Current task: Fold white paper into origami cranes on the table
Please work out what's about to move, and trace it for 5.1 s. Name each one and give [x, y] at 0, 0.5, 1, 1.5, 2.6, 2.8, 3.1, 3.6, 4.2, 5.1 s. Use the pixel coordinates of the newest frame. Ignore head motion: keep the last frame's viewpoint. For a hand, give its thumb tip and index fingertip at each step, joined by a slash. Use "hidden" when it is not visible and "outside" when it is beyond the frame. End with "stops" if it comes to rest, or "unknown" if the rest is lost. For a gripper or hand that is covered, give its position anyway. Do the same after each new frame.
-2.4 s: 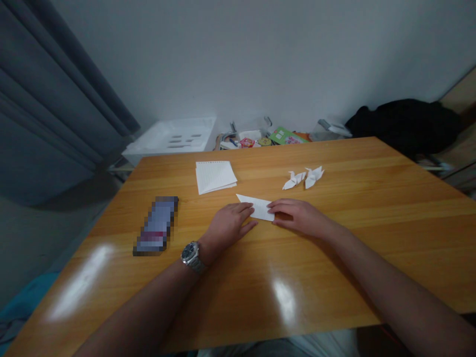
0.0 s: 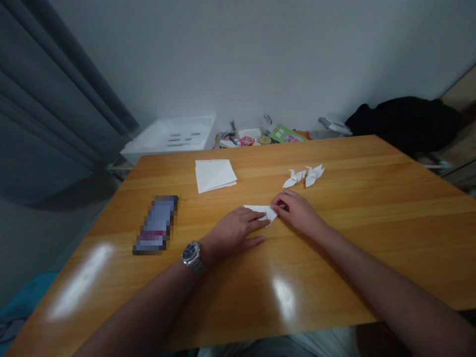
left hand: [266, 240]/[271, 224] [266, 240]/[270, 224] [266, 240]/[270, 223] [266, 243]/[271, 226] [262, 234]/[267, 219] stops
right hand: [274, 206]/[275, 208] [274, 206]/[276, 208] [274, 206]/[276, 207] [274, 206]/[276, 207] [276, 212]/[266, 205] [274, 220]/[264, 215] [274, 222]/[265, 218] [275, 221]/[265, 216] [276, 220]/[267, 214] [280, 212]/[271, 206]

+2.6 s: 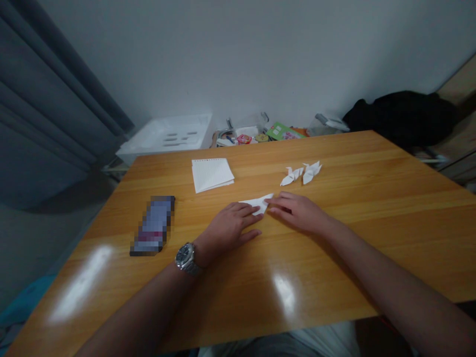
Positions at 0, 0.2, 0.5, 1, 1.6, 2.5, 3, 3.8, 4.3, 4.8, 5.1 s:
right hand: [273, 210]/[264, 203] [271, 219]/[261, 213] [272, 221]/[263, 216] [273, 220]/[263, 214] [274, 218]/[264, 213] [278, 211]/[269, 205] [280, 205]/[272, 199] [274, 216]/[264, 210] [281, 205]/[272, 198] [280, 205]/[272, 198] [275, 215]/[265, 201]

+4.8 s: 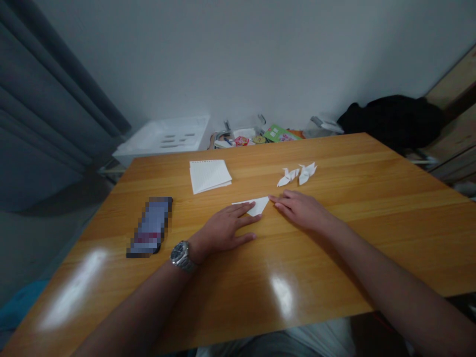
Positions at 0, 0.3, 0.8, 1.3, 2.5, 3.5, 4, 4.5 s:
white origami paper sheet: [257, 206] [254, 203] [253, 202] [253, 203] [246, 194] [249, 201] [251, 213] [252, 214]
right hand: [277, 205]/[269, 199] [272, 215]/[262, 201] [270, 225]/[259, 208] [272, 206]/[263, 197] [271, 207]/[264, 201] [260, 236]/[247, 223] [265, 216]/[255, 211] [266, 218]/[256, 214]

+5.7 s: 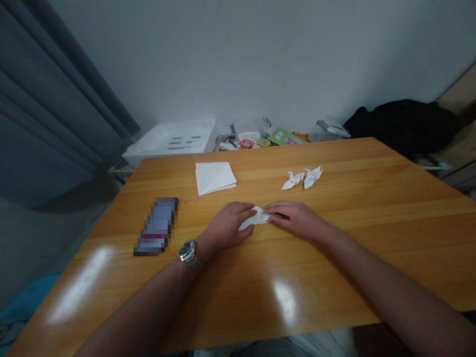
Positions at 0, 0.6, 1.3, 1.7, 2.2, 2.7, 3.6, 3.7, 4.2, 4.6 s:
white origami paper sheet: [257, 217] [257, 216] [258, 217] [258, 217] [259, 217] [260, 214] [258, 204] stops
left hand: [252, 226]/[259, 214] [255, 224]/[259, 216] [254, 224]/[259, 215] [256, 225]/[259, 215] [255, 221]/[259, 214] [253, 216]/[253, 214] [249, 209]/[247, 211] [249, 209]/[248, 210] [251, 212]/[250, 216] [255, 216]/[254, 214]
right hand: [271, 219]/[263, 216] [270, 216]/[264, 217] [270, 219]/[263, 217] [270, 219]/[262, 216] [270, 220]/[261, 216] [268, 219]/[261, 213] [265, 220]/[255, 209] [265, 220]/[257, 211] [265, 218]/[260, 214] [265, 220]/[258, 216]

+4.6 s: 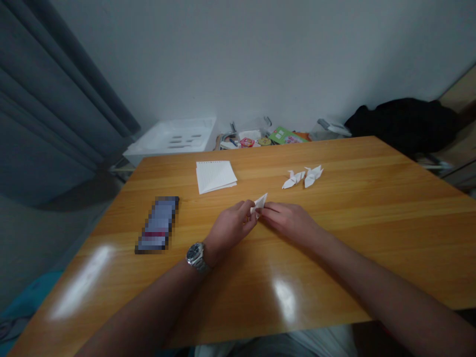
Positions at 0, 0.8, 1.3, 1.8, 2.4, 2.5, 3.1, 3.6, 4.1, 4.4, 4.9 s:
white origami paper sheet: [259, 204] [259, 208] [255, 216] [258, 219] [257, 219] [257, 220] [257, 219] [257, 219] [258, 223] [258, 224] [253, 219]
left hand: [255, 215]/[254, 213] [257, 217]/[255, 213] [249, 213]/[250, 215] [255, 217]/[256, 216] [255, 216]/[256, 214] [254, 216]/[256, 214] [251, 215]/[257, 213] [254, 214]/[261, 211] [249, 207]/[261, 208] [254, 205]/[257, 210] [250, 205]/[247, 204]

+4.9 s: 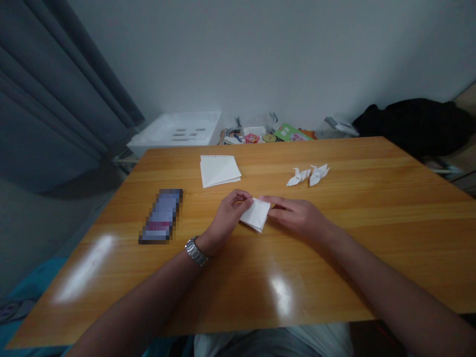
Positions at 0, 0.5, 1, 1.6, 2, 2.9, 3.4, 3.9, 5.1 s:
white origami paper sheet: [256, 214] [259, 217] [261, 219] [263, 226] [265, 228] [261, 226] [259, 222] [260, 227] [267, 221]
left hand: [253, 201]/[250, 200] [258, 205]/[255, 198] [261, 206]/[257, 203] [264, 209]/[259, 213] [265, 210]/[262, 214] [262, 207]/[257, 212] [259, 203]/[254, 208] [261, 207]/[256, 212] [263, 210]/[258, 214]
right hand: [278, 216]/[263, 216] [270, 209]/[266, 205] [268, 214]/[265, 210] [267, 213]/[265, 214] [267, 214]/[266, 217] [267, 215]/[267, 220] [268, 215]/[267, 220] [267, 217]/[265, 219] [270, 211]/[267, 210]

